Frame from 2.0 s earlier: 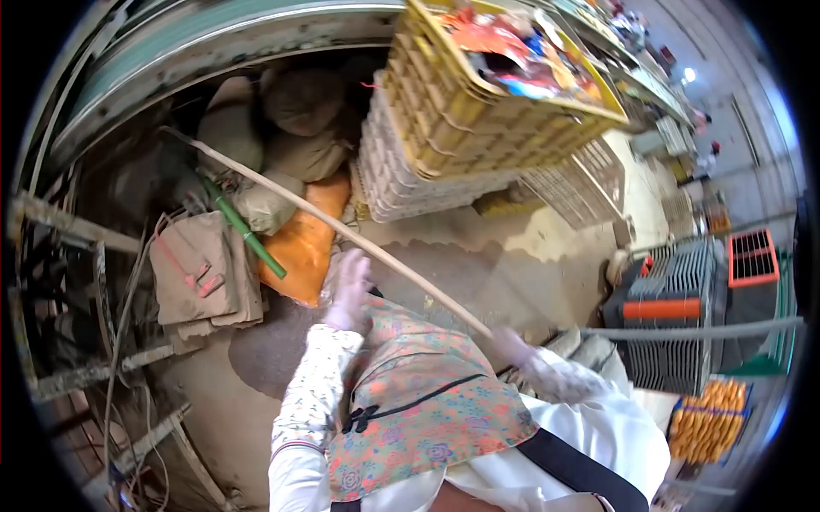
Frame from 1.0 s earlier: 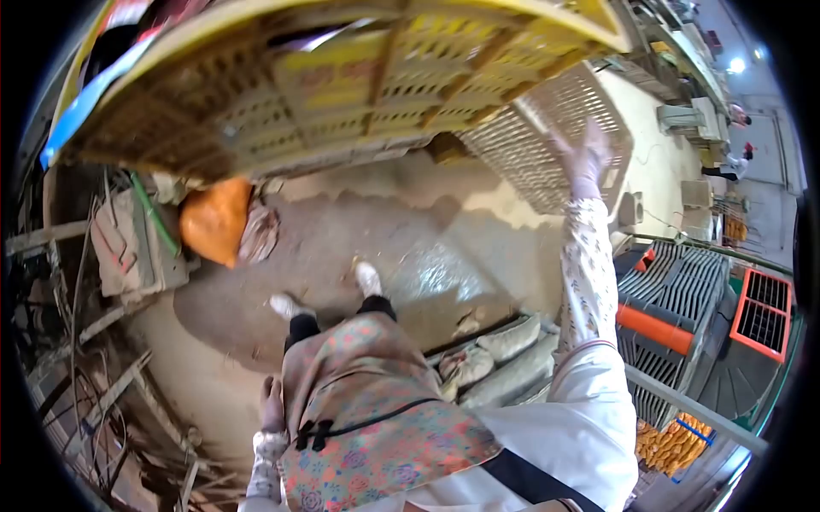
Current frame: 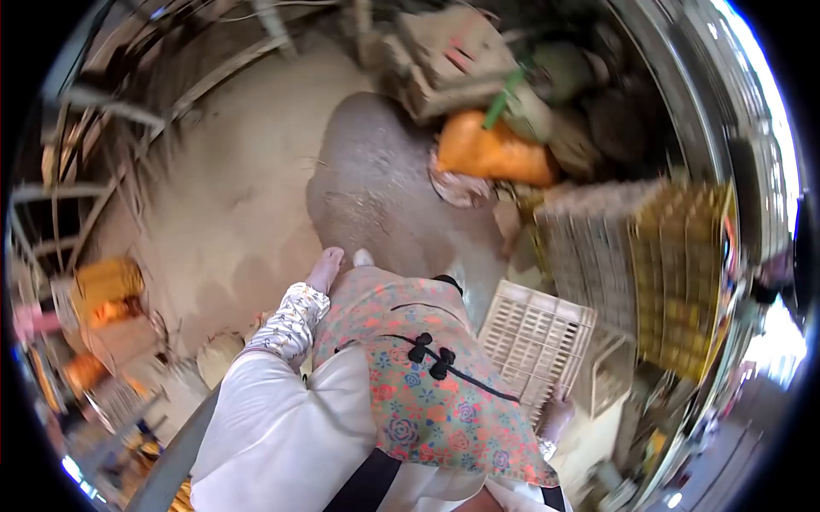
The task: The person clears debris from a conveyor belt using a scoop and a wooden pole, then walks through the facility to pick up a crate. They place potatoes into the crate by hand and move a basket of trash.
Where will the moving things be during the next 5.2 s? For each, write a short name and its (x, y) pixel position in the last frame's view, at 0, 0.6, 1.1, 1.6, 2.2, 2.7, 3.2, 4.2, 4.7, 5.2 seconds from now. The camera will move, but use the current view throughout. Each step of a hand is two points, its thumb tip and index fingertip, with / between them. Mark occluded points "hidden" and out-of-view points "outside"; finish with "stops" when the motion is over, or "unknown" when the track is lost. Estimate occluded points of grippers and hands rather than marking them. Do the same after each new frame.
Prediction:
empty white plastic crate: (533, 348) (310, 112) (114, 242) (87, 314) (70, 364) (88, 370) (97, 369) (75, 371) stops
left hand: (341, 253)/(345, 256) (244, 249)/(251, 249) (168, 331)/(165, 311) (131, 382)/(131, 371) (95, 425)/(94, 416) (108, 425)/(110, 421) (113, 404)/(113, 404) (54, 336)/(56, 348) stops
right hand: (560, 386)/(553, 400) (313, 96)/(342, 94) (88, 242)/(87, 213) (73, 320)/(67, 307) (68, 370)/(62, 363) (71, 392)/(69, 387) (65, 354)/(64, 358) (47, 284)/(47, 284) (27, 274)/(25, 272) (30, 273)/(28, 270)

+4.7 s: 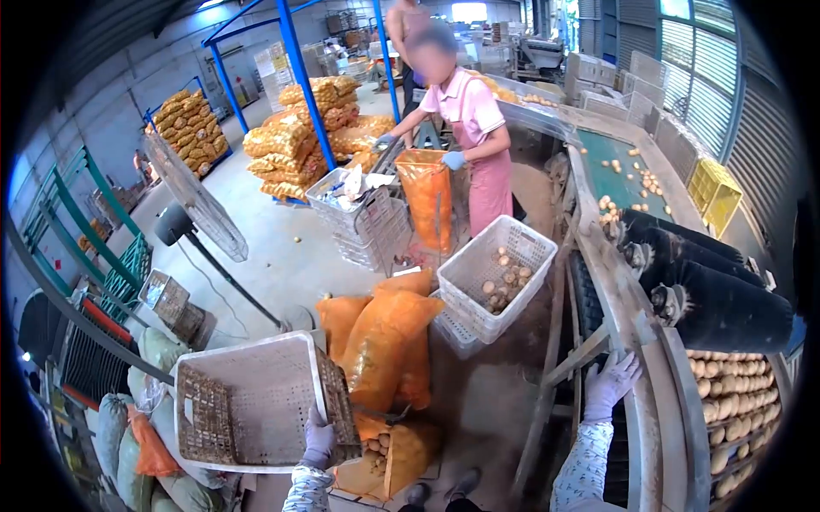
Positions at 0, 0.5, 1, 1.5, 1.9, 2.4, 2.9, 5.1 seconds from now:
empty white plastic crate: (263, 403) (259, 409) (260, 408) (268, 390) (268, 381) (276, 367) (277, 375) hidden
left hand: (331, 427)/(325, 401) (333, 427)/(323, 404) (338, 425)/(324, 405) (326, 393)/(327, 389) (318, 374)/(310, 369) (308, 363)/(305, 370) (315, 386)/(317, 391) unknown
right hand: (601, 365)/(616, 355) (593, 373)/(607, 367) (596, 369)/(609, 364) (539, 348)/(545, 350) (492, 336)/(495, 342) (469, 296)/(472, 300) (423, 300)/(426, 309) unknown

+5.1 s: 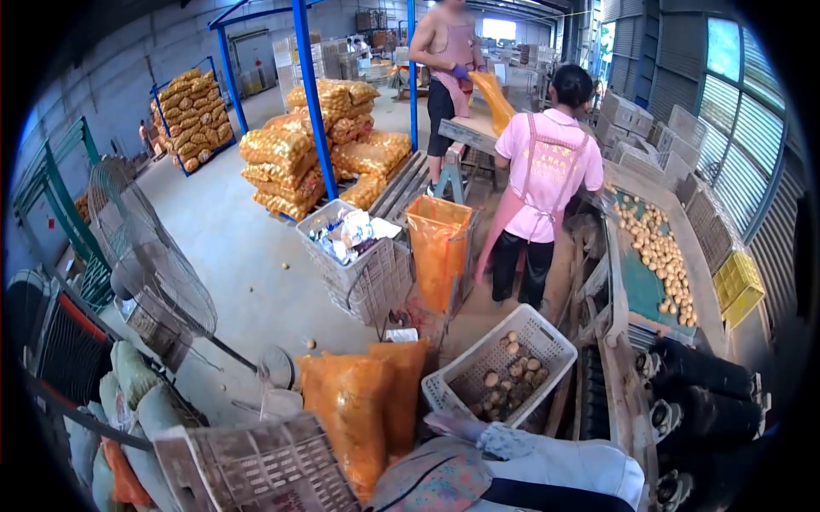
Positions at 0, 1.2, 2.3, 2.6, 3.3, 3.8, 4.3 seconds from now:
empty white plastic crate: hidden (512, 353) (513, 342) (521, 344) (456, 298) (468, 303) (478, 326)

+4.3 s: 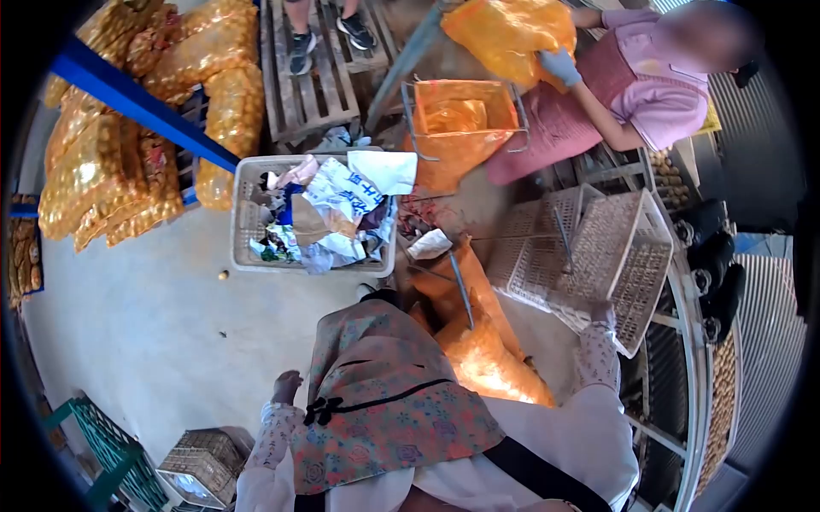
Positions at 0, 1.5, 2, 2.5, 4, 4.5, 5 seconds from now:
empty white plastic crate: (609, 269) (46, 307) (105, 269) (174, 252) (83, 275) (76, 302) (133, 263)
left hand: (296, 372)/(297, 368) (186, 315)/(187, 305) (155, 295)/(172, 285) (210, 286)/(218, 273) (115, 289)/(132, 276) (130, 341)/(132, 331) (136, 305)/(139, 304)

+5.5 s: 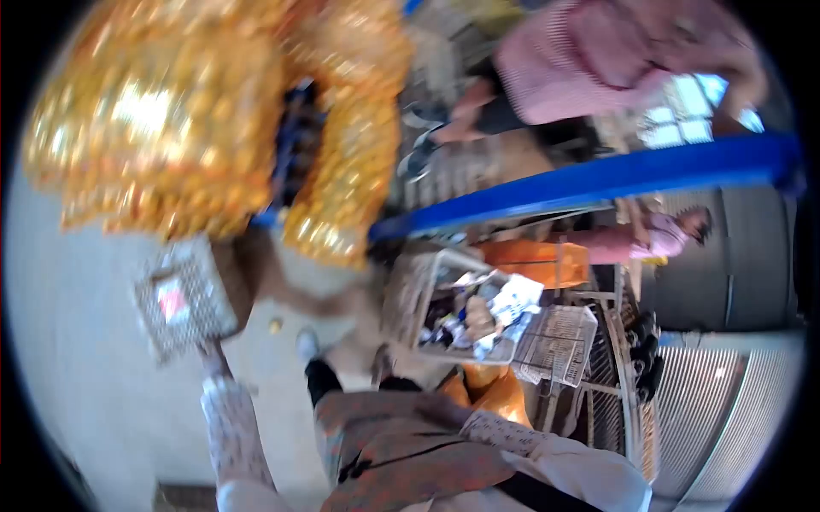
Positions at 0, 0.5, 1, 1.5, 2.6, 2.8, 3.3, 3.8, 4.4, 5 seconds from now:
empty white plastic crate: (192, 297) (189, 304) (189, 304) (189, 304) (192, 314) (198, 312) (206, 311) (207, 310) (198, 291) (198, 291)
yellow potato: (274, 325) (274, 325) (274, 325) (274, 325) (274, 325) (274, 325) (274, 325) (267, 324) (311, 332) (311, 360)
yellow potato: hidden hidden hidden hidden (281, 237) (281, 237) hidden hidden (304, 303) (298, 349)
yellow potato: hidden hidden hidden hidden hidden (389, 289) (389, 289) (389, 289) (389, 289) (358, 307)
left hand: (215, 340)/(202, 335) (395, 389)/(389, 373) (415, 360)/(410, 347) (342, 317)/(348, 316) (170, 345)/(150, 327) (188, 344)/(168, 326) (215, 333)/(194, 315) (229, 323)/(207, 304) (286, 323)/(271, 304) (289, 339)/(309, 334)
right hand: (420, 412)/(418, 407) (377, 387)/(373, 374) (374, 365)/(369, 357) (344, 324)/(337, 324) (274, 235)/(270, 223) (281, 227)/(281, 218) (266, 273)/(267, 263) (265, 324)/(266, 310) (295, 327)/(294, 303) (353, 286)/(356, 281)

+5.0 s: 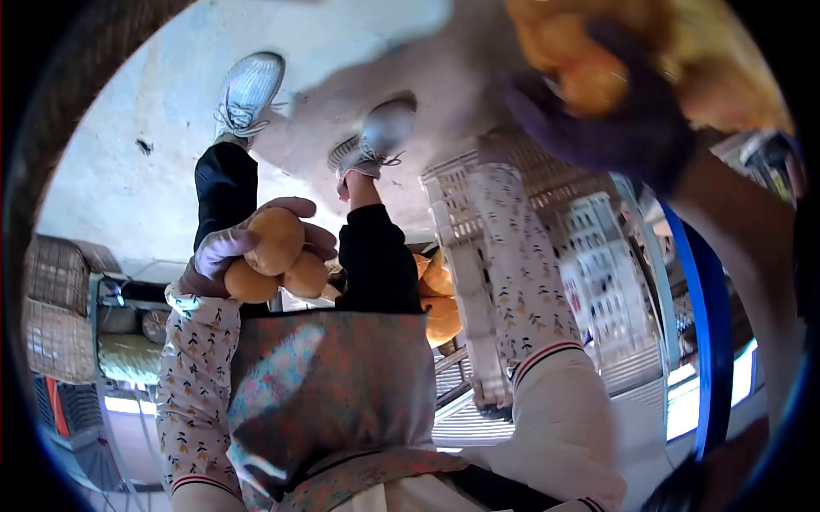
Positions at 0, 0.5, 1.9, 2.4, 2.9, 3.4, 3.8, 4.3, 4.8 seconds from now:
white crate of trash: (596, 275) (596, 275) (596, 275) (596, 275) (596, 275) (596, 275) (530, 276) (493, 216) (537, 275)
yellow potato: (273, 239) (255, 261) (579, 493) (690, 429) hidden hidden hidden hidden hidden
yellow potato: (251, 280) (233, 334) outside hidden hidden hidden hidden hidden hidden
yellow potato: (305, 274) (287, 320) hidden hidden hidden hidden hidden hidden hidden
yellow potato: (435, 126) (361, 121) outside (702, 417) hidden hidden hidden hidden hidden
left hand: (232, 232)/(314, 205) (206, 294)/(288, 235) outside outside/(626, 486) outside/(606, 495) outside/(410, 498) (354, 461)/(365, 409) (574, 287)/(591, 247) (592, 249)/(598, 223)
right hand: (465, 90)/(476, 88) (361, 120)/(371, 102) (579, 498)/(594, 497) (675, 448)/(688, 446) (608, 434)/(604, 439) (399, 431)/(392, 423) (487, 328)/(474, 313) (460, 353)/(465, 344) (481, 338)/(482, 328)

